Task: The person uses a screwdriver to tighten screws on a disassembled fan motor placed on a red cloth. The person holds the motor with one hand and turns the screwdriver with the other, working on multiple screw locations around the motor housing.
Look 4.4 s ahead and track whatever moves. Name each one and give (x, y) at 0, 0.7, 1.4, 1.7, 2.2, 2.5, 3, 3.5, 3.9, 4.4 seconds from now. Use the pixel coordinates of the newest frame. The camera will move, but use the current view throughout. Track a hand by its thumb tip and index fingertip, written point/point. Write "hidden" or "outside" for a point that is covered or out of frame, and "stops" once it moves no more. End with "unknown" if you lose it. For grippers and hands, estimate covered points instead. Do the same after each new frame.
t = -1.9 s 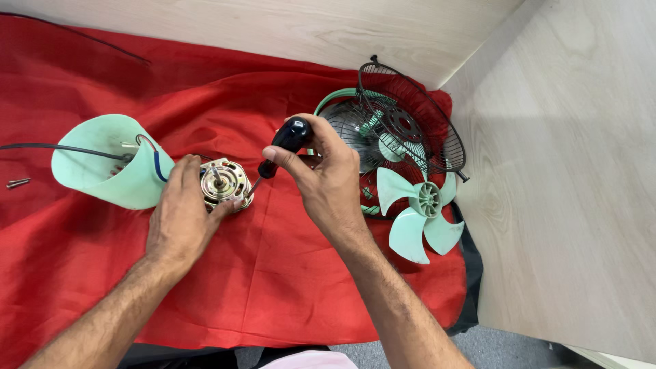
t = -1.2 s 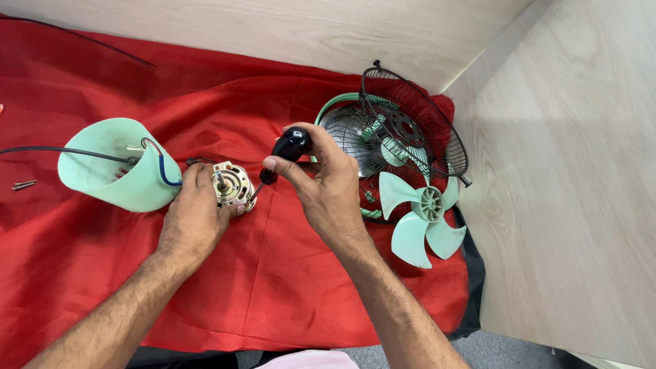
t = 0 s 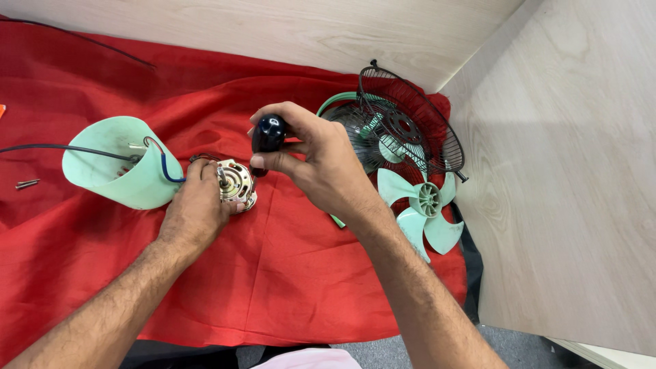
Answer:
black-handled screwdriver: (263, 152) (266, 159) (248, 161) (255, 171) (239, 166) (244, 154) (241, 159) (243, 160) (239, 159) (237, 159)
left hand: (242, 204)/(212, 164) (240, 204)/(212, 166) (261, 178)/(255, 155) (277, 189)/(261, 164) (263, 184)/(250, 161) (255, 175)/(260, 144) (263, 179)/(260, 150) (263, 177)/(255, 154) (258, 178)/(257, 159) (259, 176)/(253, 164)
right hand: (252, 159)/(255, 122) (255, 168)/(259, 133) (236, 185)/(235, 138) (240, 151)/(268, 156) (226, 139)/(265, 148) (266, 142)/(235, 132) (200, 153)/(231, 135) (229, 156)/(201, 137) (200, 144)/(240, 134) (171, 172)/(218, 143)

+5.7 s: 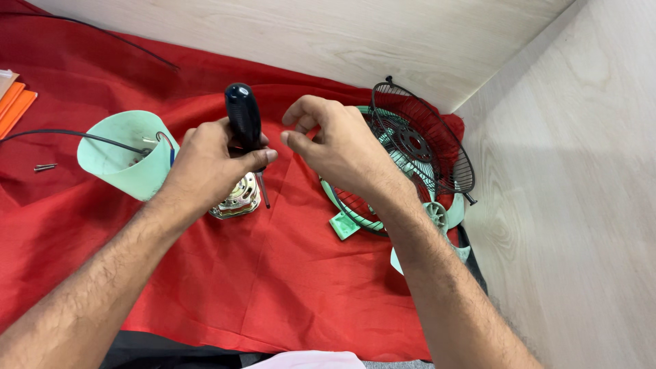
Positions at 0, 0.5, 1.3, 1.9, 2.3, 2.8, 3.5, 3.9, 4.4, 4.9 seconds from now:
black-handled screwdriver: (250, 140) (298, 156) (295, 154) (274, 158) (271, 165) (267, 168) (254, 158) (248, 158) (226, 161) (229, 158)
metal fan motor: (236, 193) (236, 193) (244, 188) (246, 187) (247, 184) (245, 185) (240, 184) (241, 185) (241, 186) (225, 174)
left hand: (271, 155)/(256, 148) (277, 163)/(257, 138) (213, 196)/(219, 197) (230, 192)/(229, 188) (234, 189)/(234, 193) (233, 189)/(236, 195) (230, 190)/(231, 197) (230, 191)/(229, 198) (229, 192)/(231, 199) (233, 200)/(225, 178)
right hand: (287, 135)/(290, 124) (293, 171)/(288, 166) (284, 168)/(285, 157) (263, 150)/(287, 147) (262, 160)/(281, 156) (254, 163)/(271, 157) (232, 152)/(257, 153) (236, 161)/(264, 149) (235, 173)/(218, 150) (237, 163)/(227, 138)

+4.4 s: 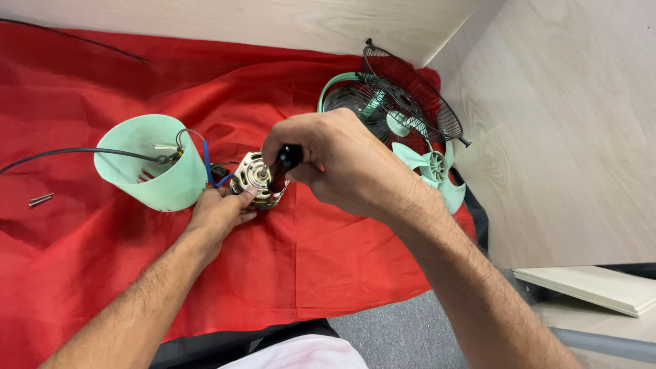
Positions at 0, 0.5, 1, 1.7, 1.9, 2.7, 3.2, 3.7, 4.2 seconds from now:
black-handled screwdriver: (283, 167) (286, 164) (286, 160) (285, 166) (289, 159) (280, 159) (283, 162) (292, 156) (274, 163)
left hand: (251, 189)/(251, 195) (273, 199)/(256, 178) (301, 182)/(295, 161) (303, 186)/(291, 181) (299, 183)/(291, 176) (297, 182)/(282, 173) (304, 180)/(299, 165) (301, 181)/(296, 174) (295, 181)/(291, 169)
right hand: (293, 177)/(275, 158) (293, 167)/(282, 144) (281, 139)/(307, 152) (276, 140)/(313, 157) (277, 144)/(293, 124) (284, 149)/(304, 134) (283, 148)/(321, 142) (275, 159)/(282, 137) (276, 163)/(281, 118)

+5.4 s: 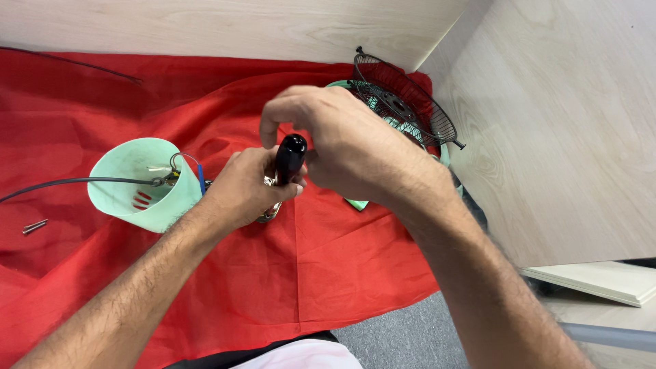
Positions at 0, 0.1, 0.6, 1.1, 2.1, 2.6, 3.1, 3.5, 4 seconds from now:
left hand: (301, 188)/(296, 177) (297, 189)/(291, 180) (298, 187)/(294, 178) (300, 185)/(291, 172) (299, 191)/(292, 177) (296, 192)/(293, 180) (300, 191)/(300, 180) (303, 190)/(297, 176) (301, 195)/(290, 190)
right hand: (284, 156)/(259, 134) (274, 159)/(256, 104) (263, 154)/(283, 113) (294, 161)/(309, 146) (272, 163)/(269, 150) (277, 160)/(303, 134) (282, 164)/(315, 147) (276, 169)/(285, 137) (266, 171)/(269, 142)

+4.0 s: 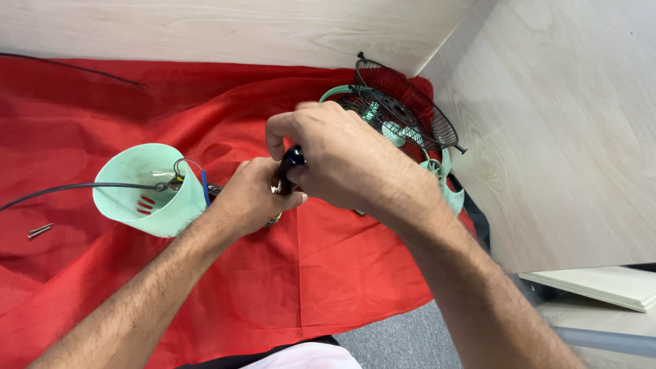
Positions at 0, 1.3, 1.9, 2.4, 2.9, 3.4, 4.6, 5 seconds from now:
right hand: (266, 175)/(269, 145) (277, 177)/(296, 139) (283, 181)/(284, 156) (293, 186)/(298, 140) (287, 167)/(310, 154) (295, 191)/(278, 158) (304, 176)/(284, 147) (298, 179)/(275, 139)

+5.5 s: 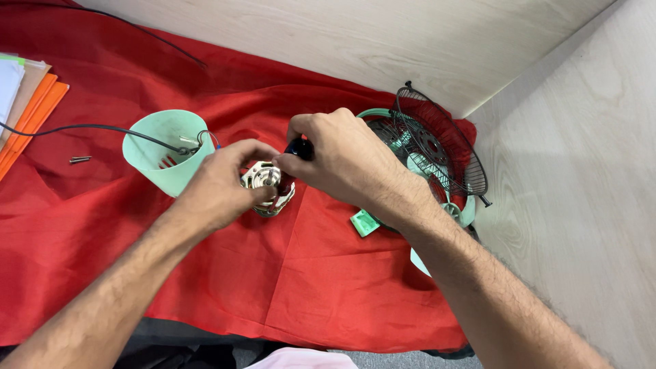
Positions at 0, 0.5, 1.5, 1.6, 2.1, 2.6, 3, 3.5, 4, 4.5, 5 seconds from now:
black-handled screwdriver: (291, 164) (305, 165) (340, 184) (354, 199) (333, 224) (299, 194) (293, 191) (291, 190) (291, 189) (291, 189) (293, 194)
left hand: (268, 191)/(274, 164) (257, 232)/(259, 226) (267, 213)/(271, 216) (267, 214)/(272, 215) (264, 210)/(267, 211) (248, 206)/(249, 207) (258, 208)/(244, 206) (260, 202)/(249, 205) (257, 205)/(244, 202) (255, 205)/(240, 201) (246, 202)/(237, 193)
right hand: (278, 159)/(302, 152) (325, 163)/(300, 146) (344, 131)/(336, 134) (321, 160)/(326, 157) (291, 202)/(303, 176) (276, 213)/(276, 142) (273, 213)/(271, 150) (271, 213)/(276, 149) (273, 214)/(278, 154) (272, 214)/(280, 156) (272, 222)/(280, 157)

